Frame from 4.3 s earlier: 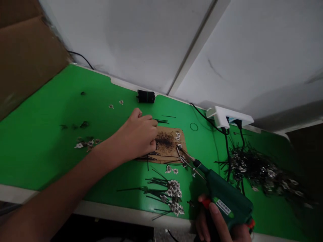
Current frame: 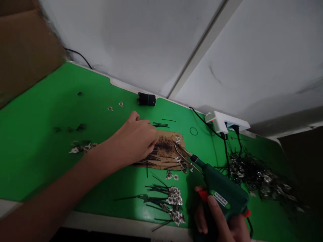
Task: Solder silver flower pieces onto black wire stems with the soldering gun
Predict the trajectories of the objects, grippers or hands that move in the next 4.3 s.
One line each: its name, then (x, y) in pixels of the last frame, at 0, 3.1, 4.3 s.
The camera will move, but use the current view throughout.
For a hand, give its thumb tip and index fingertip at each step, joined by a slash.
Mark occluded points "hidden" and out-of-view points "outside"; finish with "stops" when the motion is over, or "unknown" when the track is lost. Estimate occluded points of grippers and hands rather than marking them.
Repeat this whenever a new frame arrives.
green soldering gun: hidden (230, 185) (221, 183)
left hand: (151, 140)/(146, 147) (167, 144)/(164, 148) (154, 135)/(152, 139)

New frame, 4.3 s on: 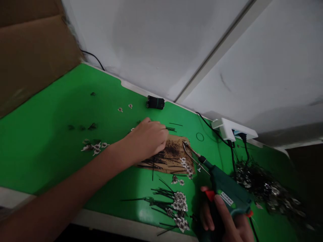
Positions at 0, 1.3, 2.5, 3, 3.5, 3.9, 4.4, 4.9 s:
left hand: (162, 138)/(159, 142) (174, 138)/(188, 129) (177, 140)/(187, 137) (175, 139)/(189, 134) (176, 139)/(189, 134) (173, 140)/(189, 132) (171, 142)/(175, 148) (174, 140)/(189, 131)
right hand: (215, 196)/(206, 193) (215, 196)/(204, 192) (217, 193)/(207, 195) (215, 192)/(207, 195) (216, 193)/(207, 195) (220, 197)/(209, 201) (216, 195)/(208, 199) (216, 196)/(212, 204)

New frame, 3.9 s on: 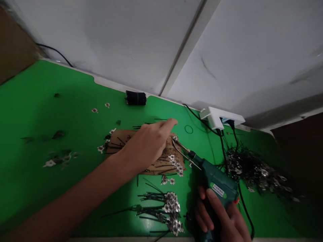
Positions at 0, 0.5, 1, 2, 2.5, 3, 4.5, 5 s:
green soldering gun: (219, 183) (219, 183) (220, 184) (222, 185) (222, 185) (222, 185) (239, 199) (256, 209)
left hand: (158, 137)/(174, 125) (156, 140)/(161, 145) (160, 137)/(175, 125) (164, 136)/(178, 121) (164, 135)/(178, 122) (165, 136)/(178, 124) (165, 136)/(178, 123) (165, 136)/(179, 126)
right hand: (211, 192)/(202, 196) (207, 189)/(200, 194) (207, 191)/(205, 199) (211, 192)/(196, 187) unknown

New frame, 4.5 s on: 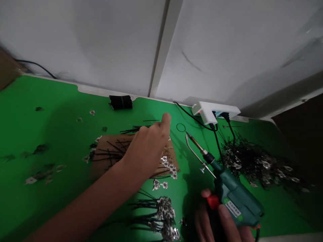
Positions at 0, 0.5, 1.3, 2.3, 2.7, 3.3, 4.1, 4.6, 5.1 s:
green soldering gun: (237, 198) (254, 208) (263, 218) (264, 219) (262, 217) (262, 218) (260, 218) (256, 217) (255, 216)
bunch of silver flowers on black stems: (166, 167) (166, 167) (166, 167) (165, 168) (165, 168) (166, 170) (167, 174) (157, 203) hidden
silver flower piece: (169, 138) (169, 138) (165, 159) hidden hidden hidden hidden hidden hidden
left hand: (154, 137)/(166, 123) (154, 138)/(166, 126) (158, 167)/(166, 158) (161, 180)/(152, 172) (152, 179)/(151, 176) (158, 177)/(155, 179) (151, 181)/(155, 188) (150, 209)/(145, 218) outside/(147, 212)
right hand: (216, 201)/(204, 196) (232, 209)/(217, 194) (239, 217)/(233, 222) (235, 216)/(223, 204) (235, 216)/(222, 205) (232, 214)/(226, 208) (232, 215)/(224, 206) (230, 214)/(227, 216) (232, 216)/(231, 215)

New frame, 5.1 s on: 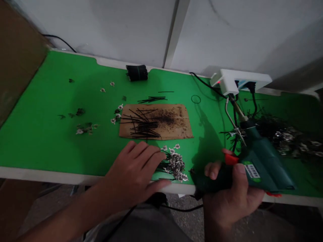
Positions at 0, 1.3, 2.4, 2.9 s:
green soldering gun: (262, 161) (274, 168) hidden hidden
silver flower piece: (165, 148) hidden (182, 109) (184, 111)
left hand: (172, 179)/(164, 158) (171, 151)/(168, 151) (181, 109)/(178, 112) (181, 116)/(181, 117)
right hand: (238, 163)/(238, 162) (244, 167)/(240, 168) unknown

